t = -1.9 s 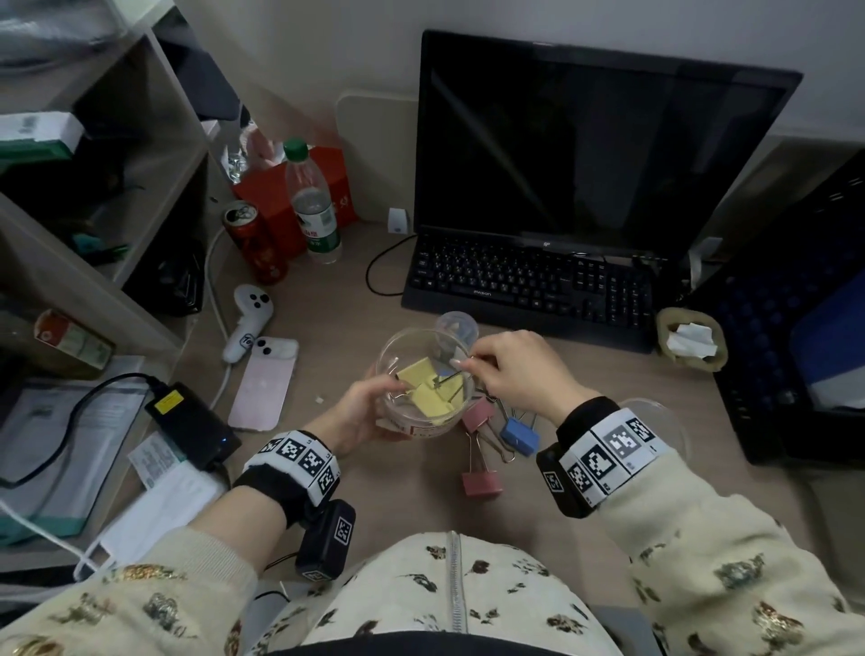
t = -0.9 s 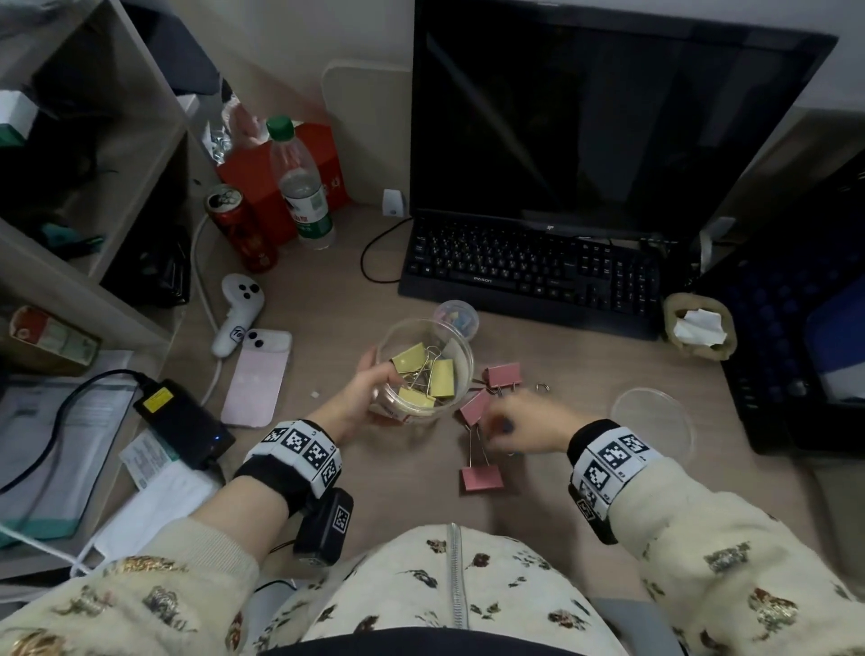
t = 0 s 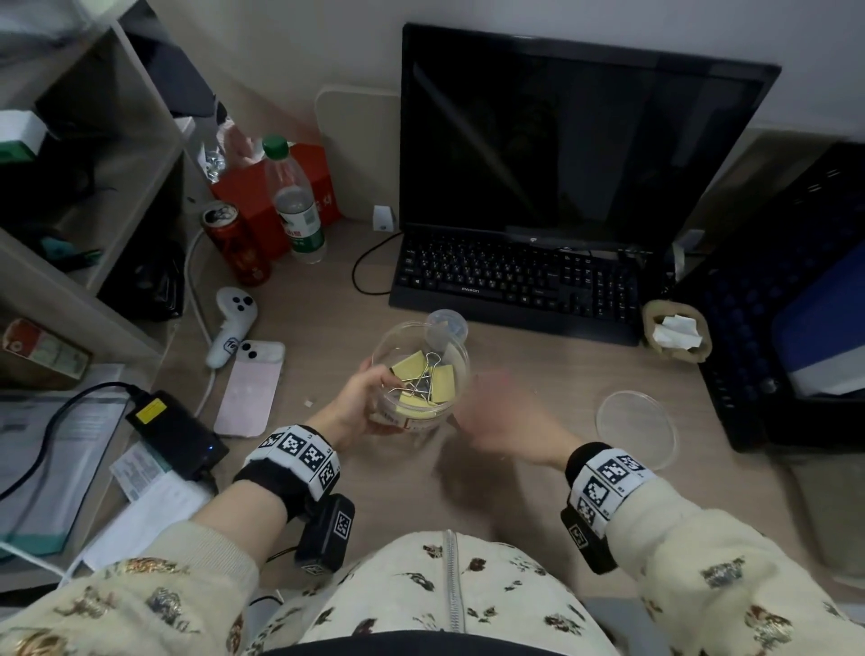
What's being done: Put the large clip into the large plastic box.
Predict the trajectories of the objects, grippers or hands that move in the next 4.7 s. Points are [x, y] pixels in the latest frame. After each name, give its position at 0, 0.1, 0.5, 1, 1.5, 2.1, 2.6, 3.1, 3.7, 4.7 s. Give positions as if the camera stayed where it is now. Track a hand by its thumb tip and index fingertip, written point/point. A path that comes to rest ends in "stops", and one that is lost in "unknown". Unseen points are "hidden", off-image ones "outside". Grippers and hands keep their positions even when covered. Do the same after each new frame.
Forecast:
large clear round plastic box: [420, 376] [423, 377] [436, 391] [457, 392] [431, 382] [433, 381] [437, 387] [434, 383] [436, 386] [431, 392]
yellow binder clip: [442, 383] [444, 385] [457, 405] [456, 394] [455, 383] [455, 385] [457, 393] [450, 384] [447, 399] [438, 407]
pink binder clip: [473, 419] [478, 389] [456, 364] [427, 389] [401, 400] [403, 394] [407, 402] [407, 400] [410, 407] [415, 406]
pink binder clip: [494, 379] [494, 379] [494, 379] [494, 379] [494, 379] [494, 379] [494, 360] [437, 367] [420, 364] [429, 368]
left hand: [402, 385]/[403, 357] [402, 387]/[404, 361] [418, 400]/[421, 370] [442, 422]/[440, 363] [402, 386]/[423, 382] [407, 387]/[426, 393] [411, 394]/[427, 399] [428, 393]/[406, 373] [429, 402]/[406, 366] [427, 402]/[418, 370]
right hand: [472, 443]/[475, 421] [492, 400]/[495, 382] [437, 378]/[437, 362] [421, 378]/[426, 379] [519, 320]/[507, 348] [488, 404]/[509, 401] [508, 380]/[515, 406] [470, 358]/[475, 392] [457, 366]/[443, 398] [446, 368]/[478, 400]

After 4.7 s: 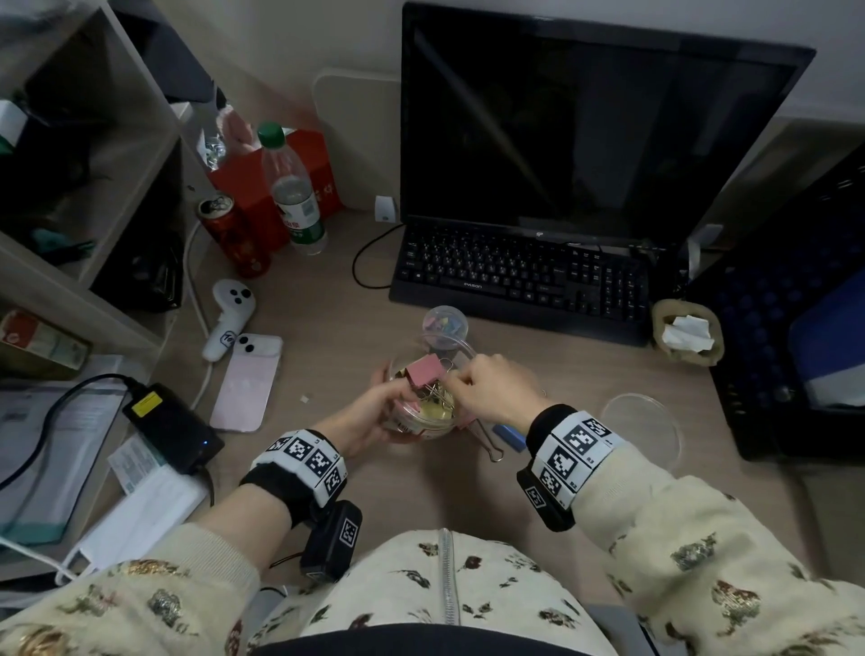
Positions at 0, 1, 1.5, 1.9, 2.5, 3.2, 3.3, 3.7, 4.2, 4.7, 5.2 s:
large clear round plastic box: [427, 392] [409, 383] [413, 384] [420, 390] [434, 412] [437, 406] [429, 397] [423, 390] [429, 394] [430, 396] [436, 396]
yellow binder clip: [434, 408] [430, 385] [434, 388] [441, 396] hidden hidden hidden hidden hidden hidden hidden
pink binder clip: [409, 407] [384, 398] [387, 400] [392, 406] [408, 417] [405, 416] [401, 412] [396, 404] [401, 408] [404, 407] [382, 395]
pink binder clip: [424, 369] [403, 364] [406, 365] [413, 370] [431, 387] [431, 380] [422, 375] [413, 367] [419, 370] [423, 371] [428, 374]
pink binder clip: hidden [473, 416] [483, 401] [502, 345] [466, 405] [464, 408] [455, 401] [449, 390] [455, 394] [464, 391] [441, 376]
blue binder clip: [510, 437] [510, 437] [510, 437] [510, 437] [510, 437] [510, 437] [510, 437] [508, 428] [516, 362] [437, 398] [416, 418]
left hand: [421, 404]/[415, 369] [391, 399]/[404, 386] [393, 401]/[399, 380] [400, 408]/[407, 387] [417, 425]/[420, 397] [413, 415]/[424, 396] [406, 410]/[420, 394] [398, 402]/[419, 390] [405, 406]/[425, 396] [410, 409]/[433, 402] [414, 402]/[431, 385]
right hand: [442, 369]/[474, 403] [476, 438]/[485, 401] [488, 416]/[486, 390] [510, 352]/[496, 332] [457, 390]/[451, 408] [484, 351]/[461, 344] [511, 353]/[497, 344] [506, 438]/[513, 410] [504, 369]/[514, 348] [426, 410]/[428, 380] [416, 409]/[412, 408]

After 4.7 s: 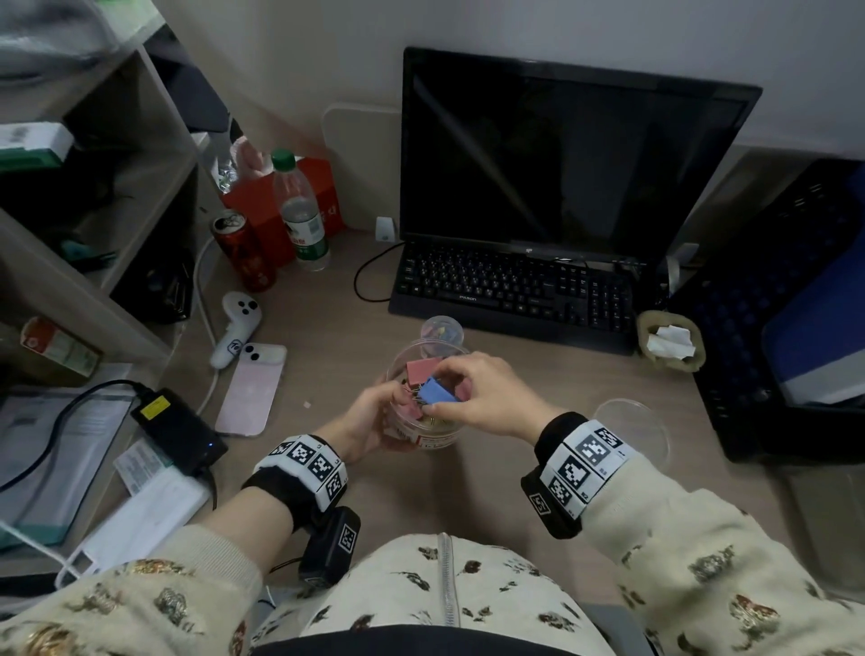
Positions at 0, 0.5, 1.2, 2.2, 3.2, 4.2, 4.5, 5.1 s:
large clear round plastic box: [428, 394] [434, 393] [383, 363] [422, 398] [439, 418] stops
clear round plastic lid: [631, 434] [631, 434] [631, 434] [631, 434] [631, 434] [634, 421] [588, 420] [570, 412]
pink binder clip: [404, 404] [383, 393] [356, 379] [392, 410] hidden hidden hidden hidden
pink binder clip: [422, 371] [426, 373] [373, 346] [411, 376] [420, 397] [426, 389] stops
pink binder clip: [461, 390] [439, 376] [411, 359] [445, 399] hidden [465, 407] stops
blue binder clip: [435, 392] [415, 414] [388, 386] [419, 422] [445, 444] stops
blue binder clip: hidden hidden [437, 389] [496, 335] [424, 411] stops
left hand: [410, 405]/[432, 400] [414, 398]/[430, 384] [363, 371]/[381, 361] [402, 404]/[415, 402] [431, 420]/[422, 413] [445, 408]/[426, 384] stops
right hand: [425, 405]/[427, 378] [416, 405]/[412, 407] [486, 401]/[483, 377] [519, 352]/[530, 384] [453, 402]/[456, 386] [558, 425]/[609, 387] [542, 438]/[549, 393] [549, 456]/[521, 406]

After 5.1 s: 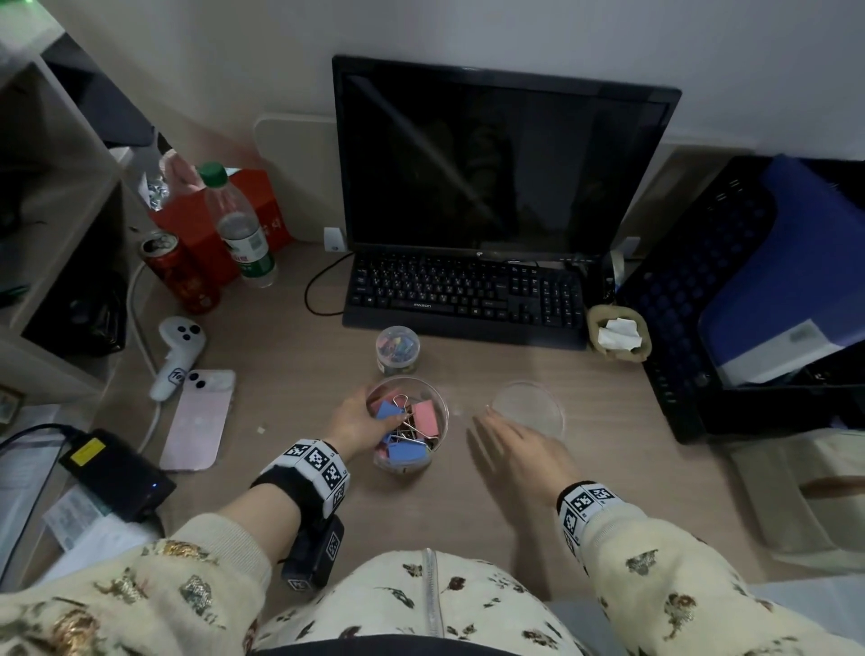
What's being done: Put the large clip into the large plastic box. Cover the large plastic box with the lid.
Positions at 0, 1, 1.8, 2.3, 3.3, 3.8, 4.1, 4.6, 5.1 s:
clear round plastic lid: [528, 413] [517, 413] [442, 373] [422, 366] [405, 414] stops
left hand: [404, 417]/[384, 395] [407, 416]/[386, 397] [419, 390]/[394, 318] [419, 359]/[398, 373] [382, 402]/[354, 431] [381, 408]/[362, 433] [381, 408]/[364, 430] [383, 404]/[371, 427] [377, 402]/[360, 424]
right hand: [511, 458]/[481, 411] [486, 439]/[528, 385] [441, 409]/[459, 350] [436, 364]/[443, 363] [416, 411]/[428, 402] [415, 416]/[427, 396] [416, 419]/[427, 396] [415, 412]/[420, 402] [412, 421]/[430, 359]

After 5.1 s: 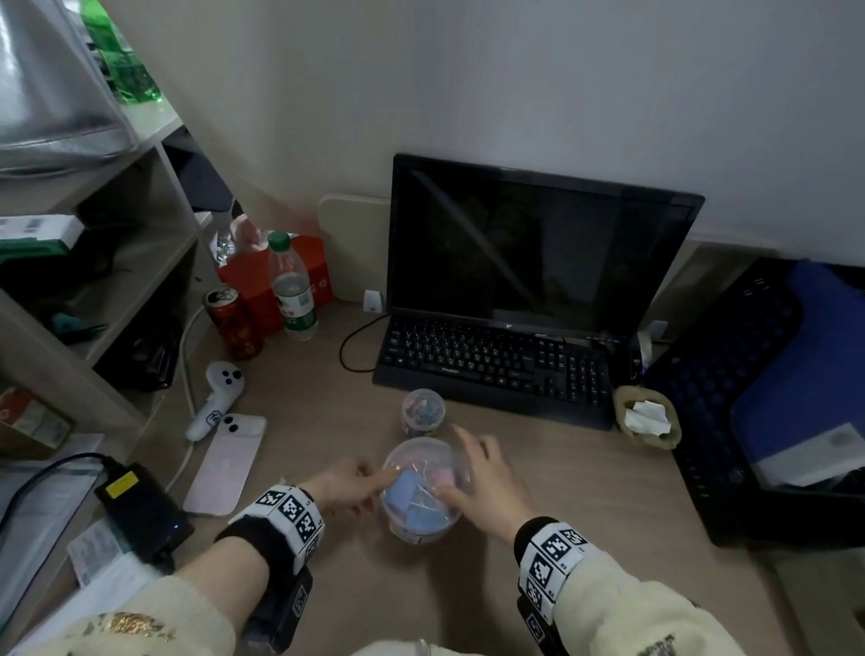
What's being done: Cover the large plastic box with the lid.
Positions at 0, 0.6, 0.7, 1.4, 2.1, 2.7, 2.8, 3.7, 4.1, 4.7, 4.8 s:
large clear round plastic box: [423, 495] [423, 495] [423, 495] [416, 497] [417, 501] [415, 493] [415, 494] [421, 498] [421, 498] [443, 491] [472, 475]
clear round plastic lid: [426, 482] [416, 477] [416, 477] [417, 483] [417, 486] [417, 478] [416, 481] [422, 484] [420, 484] [444, 481] [473, 465]
blue binder clip: [423, 518] [423, 518] [423, 518] [419, 518] [424, 519] [413, 513] [417, 516] [424, 520] [423, 520] [442, 516] [470, 498]
blue binder clip: [401, 490] [401, 490] [401, 490] [398, 494] [399, 497] [399, 492] [399, 495] [405, 496] [405, 497] [429, 493] [461, 476]
left hand: [400, 464]/[381, 485] [421, 538]/[414, 460] [423, 537]/[415, 466] [423, 536]/[418, 443] [420, 540]/[415, 456] [419, 531]/[422, 451] [417, 533]/[415, 448] [425, 535]/[430, 462] [424, 538]/[422, 454] [421, 539]/[423, 441] [412, 531]/[418, 432]
right hand: [433, 487]/[455, 425] [385, 528]/[396, 439] [388, 532]/[391, 442] [425, 541]/[375, 461] [430, 538]/[374, 476] [396, 530]/[379, 456] [404, 534]/[376, 463] [410, 539]/[391, 451] [404, 534]/[393, 448] [428, 533]/[426, 443] [445, 509]/[456, 426]

